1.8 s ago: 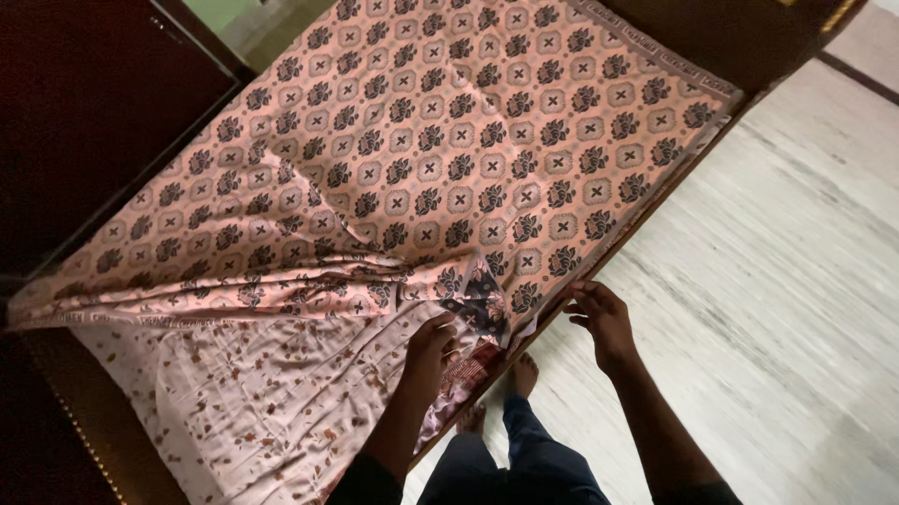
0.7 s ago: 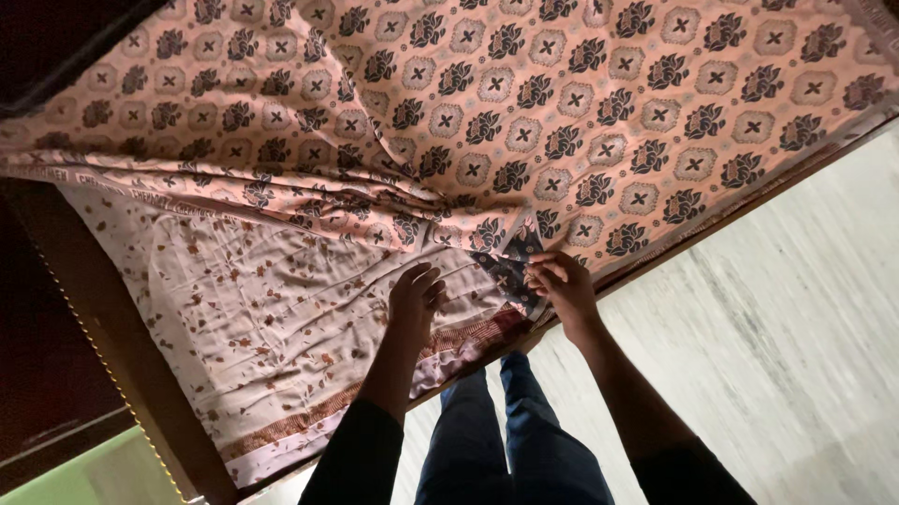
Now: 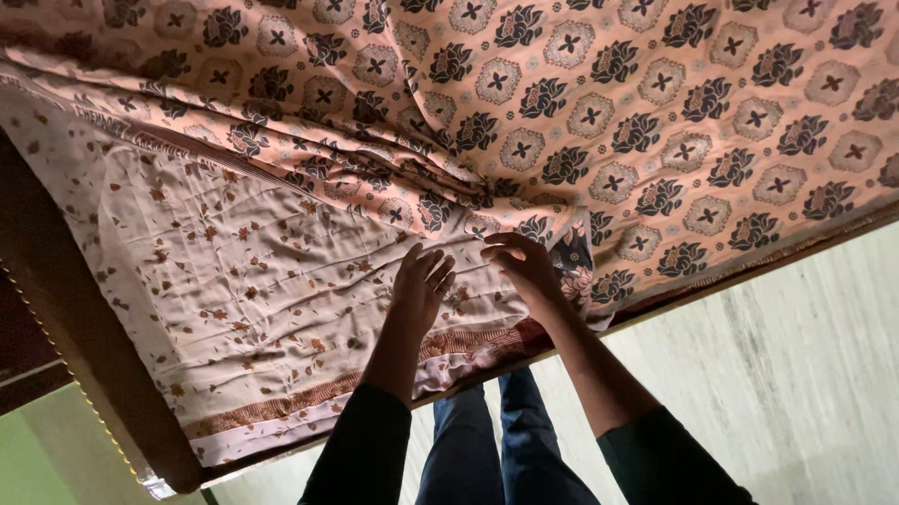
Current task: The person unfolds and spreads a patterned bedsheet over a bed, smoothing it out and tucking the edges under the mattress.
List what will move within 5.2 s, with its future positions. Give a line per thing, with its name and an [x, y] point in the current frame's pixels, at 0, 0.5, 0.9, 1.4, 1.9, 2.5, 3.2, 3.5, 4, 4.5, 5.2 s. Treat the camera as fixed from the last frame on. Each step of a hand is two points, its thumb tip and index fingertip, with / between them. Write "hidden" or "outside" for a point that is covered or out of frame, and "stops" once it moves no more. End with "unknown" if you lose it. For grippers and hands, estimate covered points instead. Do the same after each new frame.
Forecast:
peach bedsheet with black floral pattern: [527, 105] [497, 99] [495, 100] [480, 98] [489, 89] [469, 84] [441, 134] [435, 144] [420, 170] [364, 210] [305, 236]
left hand: [429, 256]/[423, 244] [436, 241]/[428, 237] [423, 254]/[423, 250] [367, 283]/[380, 277] [334, 288]/[345, 271] [337, 304]/[330, 284] [285, 325]/[278, 312] [292, 340]/[301, 340] [270, 377]/[278, 375] [263, 402]/[273, 400] [247, 435]/[253, 436]
right hand: [491, 255]/[487, 245] [452, 247]/[451, 226] [442, 243]/[442, 226] [410, 272]/[405, 272] [409, 273]/[408, 268] [409, 298]/[407, 270] [383, 307]/[381, 297] [376, 328]/[367, 320] [365, 349]/[362, 342] [302, 415]/[310, 420] [291, 410]/[288, 410]

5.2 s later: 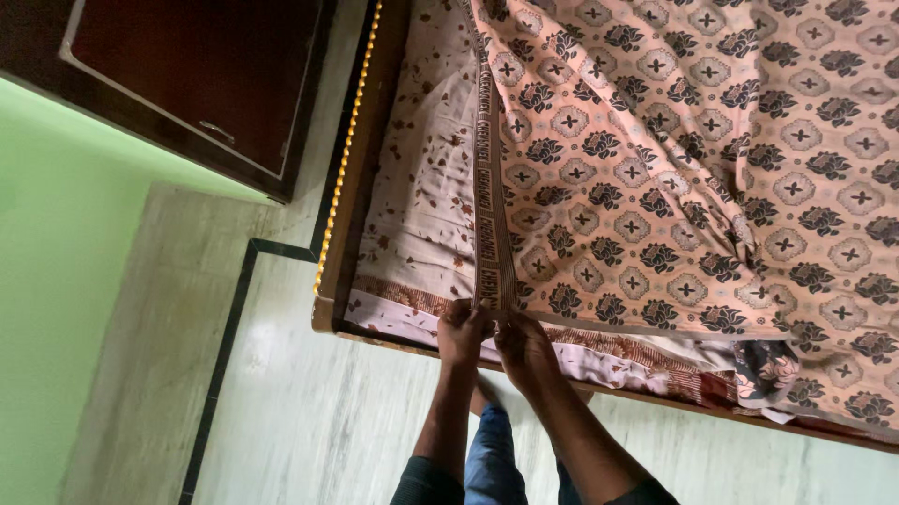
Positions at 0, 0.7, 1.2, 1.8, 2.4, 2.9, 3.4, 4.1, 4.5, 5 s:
peach bedsheet with black floral pattern: [702, 182] [640, 178] [588, 173] [520, 176] [479, 183] [466, 173] [456, 183] [447, 202] [441, 208] [438, 203]
left hand: [482, 305]/[483, 309] [422, 306]/[424, 313] [385, 313]/[384, 323] [370, 334]/[368, 340] [353, 341]/[354, 344] [335, 340]/[338, 345] [321, 347]/[324, 352] [304, 351]/[308, 348] [315, 340]/[319, 339] [323, 312]/[328, 317]
right hand: [516, 311]/[512, 310] [469, 315]/[469, 315] [420, 324]/[417, 331] [376, 302]/[363, 299] [370, 300]/[369, 298] [353, 301]/[351, 299] [337, 305]/[336, 303] [334, 309]/[330, 307] [335, 304]/[332, 302] [351, 283]/[340, 284]

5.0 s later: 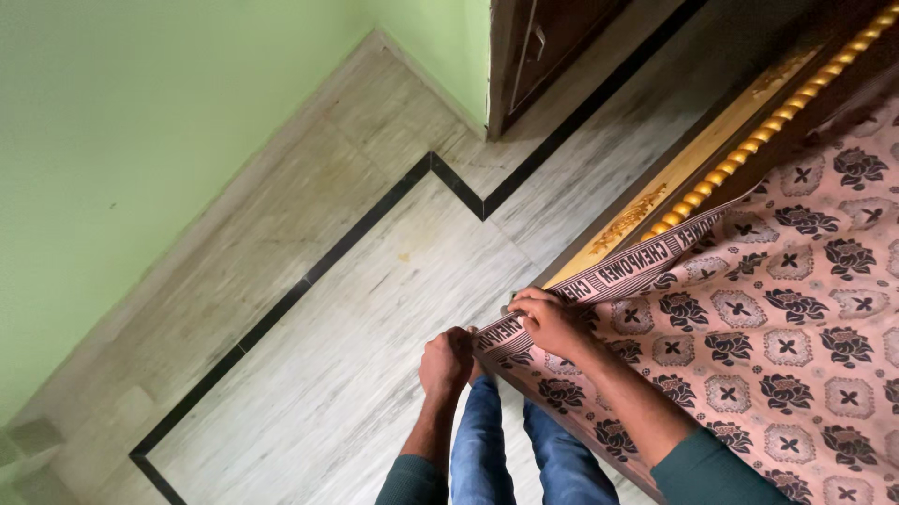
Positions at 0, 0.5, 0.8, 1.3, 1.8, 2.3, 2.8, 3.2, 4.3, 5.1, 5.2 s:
peach bedsheet with black floral pattern: [773, 330] [856, 307] [896, 309] [896, 309] [896, 309] [896, 309] [896, 309] [896, 309] [896, 309] [896, 309] outside
left hand: [472, 333]/[470, 338] [483, 331]/[486, 320] [491, 341]/[495, 326] [397, 433]/[420, 421] outside/[372, 478] outside unknown
right hand: [527, 318]/[511, 307] [556, 306]/[542, 294] [615, 303]/[593, 274] [725, 416]/[704, 348] outside outside unknown

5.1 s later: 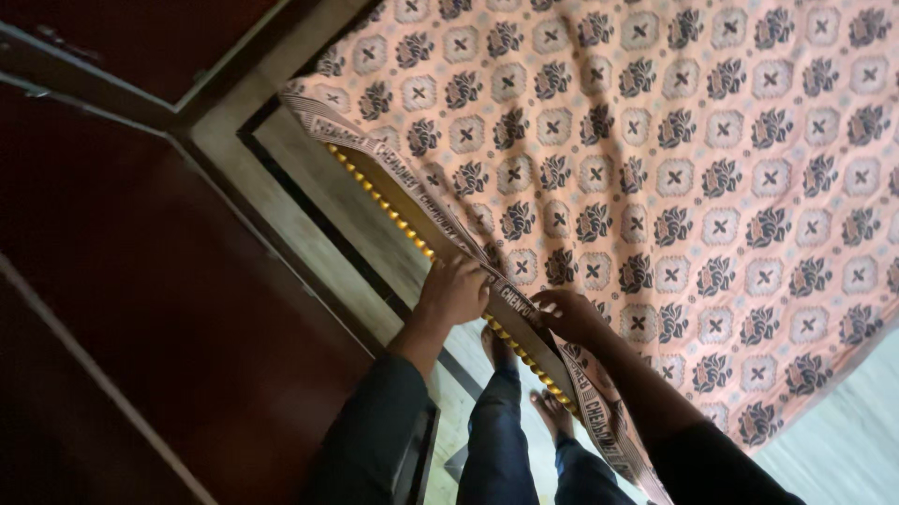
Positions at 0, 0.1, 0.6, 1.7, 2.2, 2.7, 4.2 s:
peach bedsheet with black floral pattern: [653, 182] [646, 180] [630, 163] [662, 152] [658, 150] [678, 163] [790, 139]
left hand: [484, 290]/[478, 279] [496, 260]/[486, 256] [512, 238]/[501, 233] [456, 293]/[460, 287] [444, 303]/[449, 288] [472, 310]/[472, 299] outside
right hand: [542, 318]/[535, 299] [545, 298]/[539, 284] [545, 282]/[537, 277] [508, 340]/[501, 328] [505, 335]/[495, 325] [544, 339]/[529, 328] outside

